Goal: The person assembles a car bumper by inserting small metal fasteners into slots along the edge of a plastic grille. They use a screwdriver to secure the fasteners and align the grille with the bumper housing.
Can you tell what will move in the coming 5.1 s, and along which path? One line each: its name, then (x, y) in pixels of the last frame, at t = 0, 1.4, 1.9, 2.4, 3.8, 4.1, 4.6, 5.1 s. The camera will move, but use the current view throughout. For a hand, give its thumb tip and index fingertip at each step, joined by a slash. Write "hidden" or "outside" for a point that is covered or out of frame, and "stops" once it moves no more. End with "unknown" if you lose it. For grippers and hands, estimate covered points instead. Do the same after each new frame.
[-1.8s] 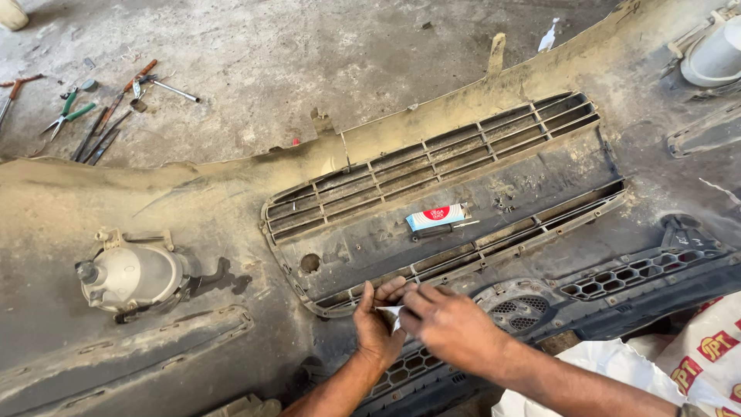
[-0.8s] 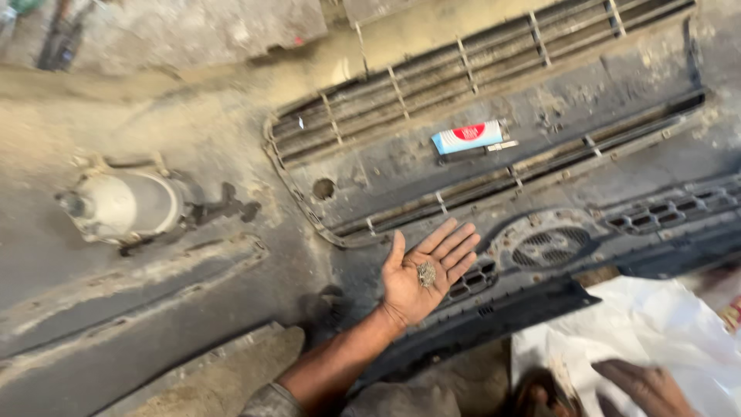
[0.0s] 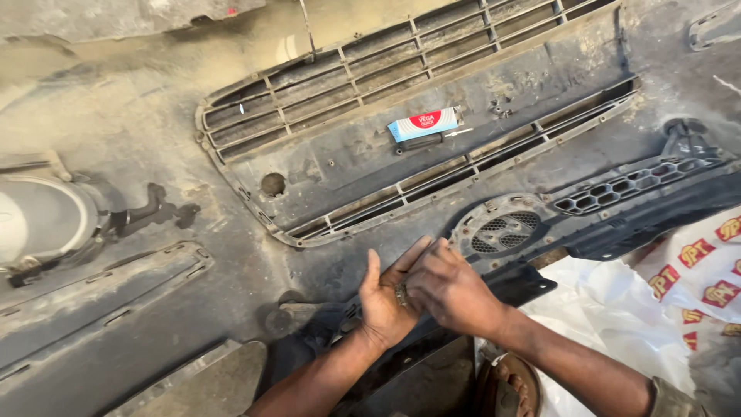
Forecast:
handful of small metal screws: (402, 294) (390, 284) (390, 285) (394, 293) (390, 285) (389, 283) (391, 284) (394, 288)
left hand: (368, 249)/(428, 240) (368, 244)/(420, 235) (366, 243)/(419, 235) (357, 250)/(414, 238) (353, 247)/(413, 235) (355, 243)/(412, 234) (361, 245)/(417, 237) (363, 248)/(419, 240)
right hand: (418, 296)/(418, 291) (503, 209)/(475, 188) (498, 212)/(481, 192) (410, 303)/(396, 282) (519, 167)/(527, 164) (525, 163)/(522, 159) (528, 173)/(514, 160) (535, 176)/(546, 174)

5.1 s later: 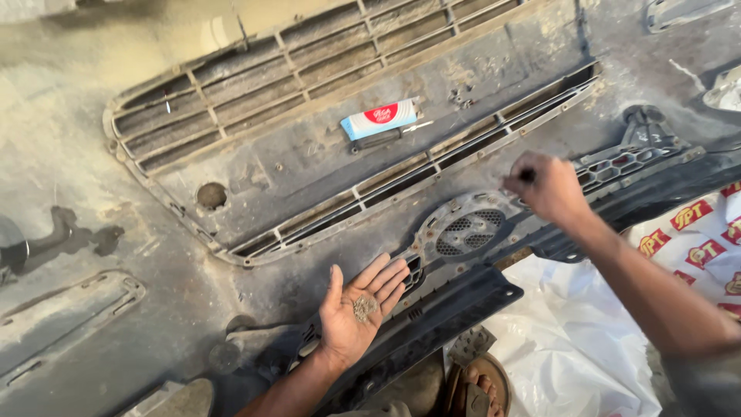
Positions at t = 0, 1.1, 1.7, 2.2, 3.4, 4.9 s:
handful of small metal screws: (365, 307) (423, 253) (395, 240) (391, 240) (396, 245) (409, 260)
left hand: (331, 265)/(390, 254) (381, 201)/(457, 189) (347, 198)/(414, 186) (348, 199)/(411, 190) (360, 203)/(419, 197) (365, 206)/(448, 193)
right hand: (504, 182)/(514, 180) (431, 262)/(429, 251) (538, 131)/(550, 131) (536, 117)/(543, 111) (535, 129)/(528, 120) (417, 269)/(413, 257)

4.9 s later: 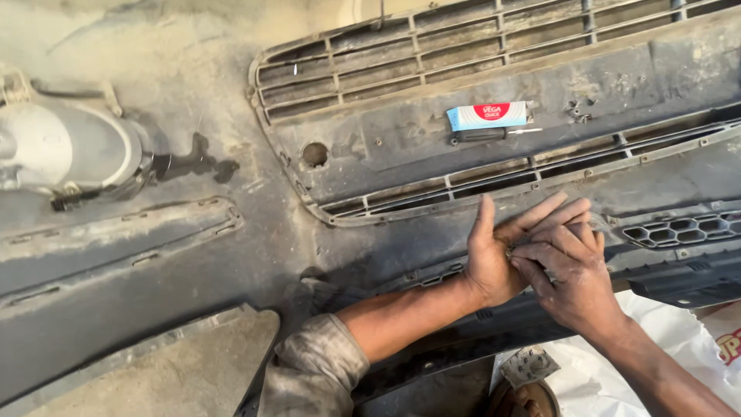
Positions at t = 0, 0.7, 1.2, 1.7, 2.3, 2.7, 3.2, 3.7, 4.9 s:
handful of small metal screws: (513, 254) (258, 301) outside (257, 398) (254, 400) (259, 398) (265, 396) (273, 386) (282, 384)
left hand: (478, 192)/(568, 193) (177, 273)/(269, 224) outside/(212, 363) (207, 395)/(249, 348) (205, 398)/(248, 352) (214, 393)/(250, 350) (223, 388)/(257, 348) (232, 378)/(262, 341) (241, 377)/(274, 340)
right hand: (517, 265)/(516, 252) (500, 225)/(500, 235) (378, 225)/(375, 222) (363, 211)/(344, 207) (357, 204)/(339, 203) (390, 221)/(359, 212) (415, 220)/(385, 198) (442, 216)/(426, 183) (433, 221)/(412, 186)

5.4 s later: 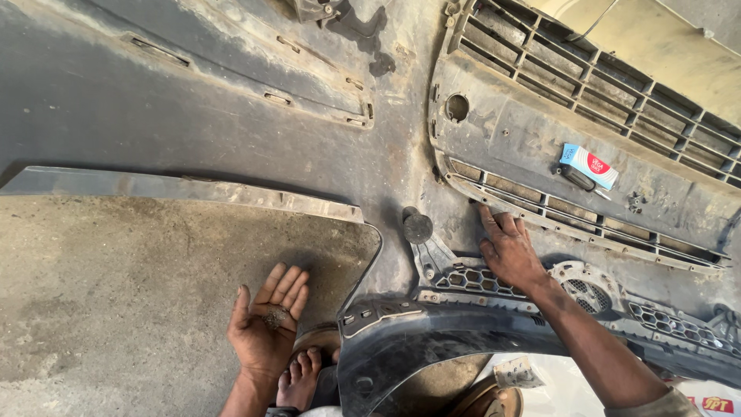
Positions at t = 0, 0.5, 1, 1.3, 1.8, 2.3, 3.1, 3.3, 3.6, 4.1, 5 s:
left hand: (240, 286)/(284, 267) (238, 289)/(283, 267) (238, 290)/(280, 270) (235, 291)/(277, 269) (199, 291)/(240, 273) (251, 239)/(228, 242) (461, 217)/(453, 190) (493, 216)/(491, 195) (466, 182)/(464, 170) (405, 161)/(411, 148) (399, 176)/(421, 164)
right hand: (485, 245)/(484, 204) (486, 241)/(483, 204) (483, 224)/(479, 207) (474, 229)/(472, 223) (511, 230)/(500, 220) (641, 284)/(640, 270) (574, 248)/(577, 231) (569, 227)/(571, 221) (597, 243)/(603, 233) (616, 218)/(617, 213) (430, 186)/(433, 175)

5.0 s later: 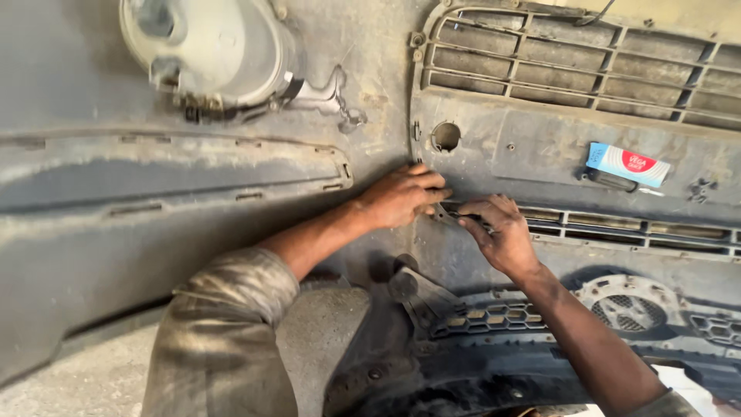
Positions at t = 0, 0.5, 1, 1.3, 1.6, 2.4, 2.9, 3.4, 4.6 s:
left hand: (428, 212)/(450, 194) (433, 217)/(452, 198) (436, 218)/(449, 198) (437, 220)/(450, 199) (436, 216)/(446, 191) (597, 220)/(622, 195) (619, 224)/(659, 212) (624, 225)/(661, 210) (621, 224)/(653, 202)
right hand: (460, 223)/(462, 211) (457, 232)/(457, 222) (453, 238)/(455, 228) (448, 240)/(453, 230) (538, 246)/(541, 242) (668, 272)/(666, 268) (651, 243)/(650, 239) (641, 232)/(639, 231) (631, 236)/(628, 229)

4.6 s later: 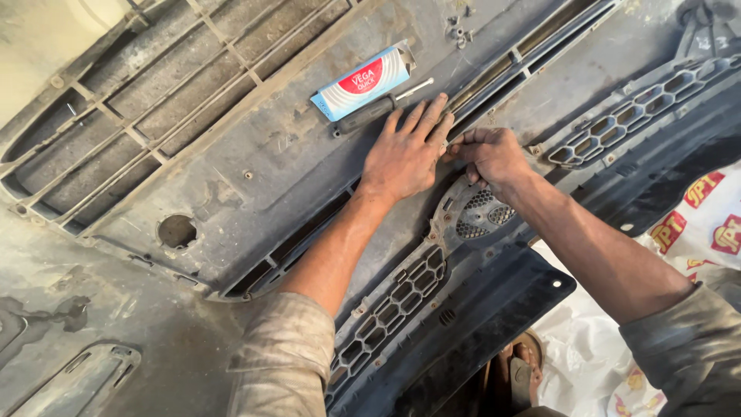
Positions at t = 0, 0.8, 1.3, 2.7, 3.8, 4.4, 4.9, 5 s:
black-handled screwdriver: (377, 110) (377, 110) (377, 110) hidden (476, 214) (464, 223) (458, 222) (457, 223)
left hand: (437, 153)/(447, 111) (439, 152)/(446, 112) (438, 151)/(448, 112) (439, 207)/(459, 184) (439, 188)/(448, 152) (440, 186)/(449, 150) stops
right hand: (459, 152)/(452, 147) (453, 148)/(447, 150) (453, 147)/(453, 141) (463, 149)/(436, 112) (528, 237)/(497, 210) (512, 253)/(476, 228) (506, 250)/(475, 228) (503, 254)/(473, 230)

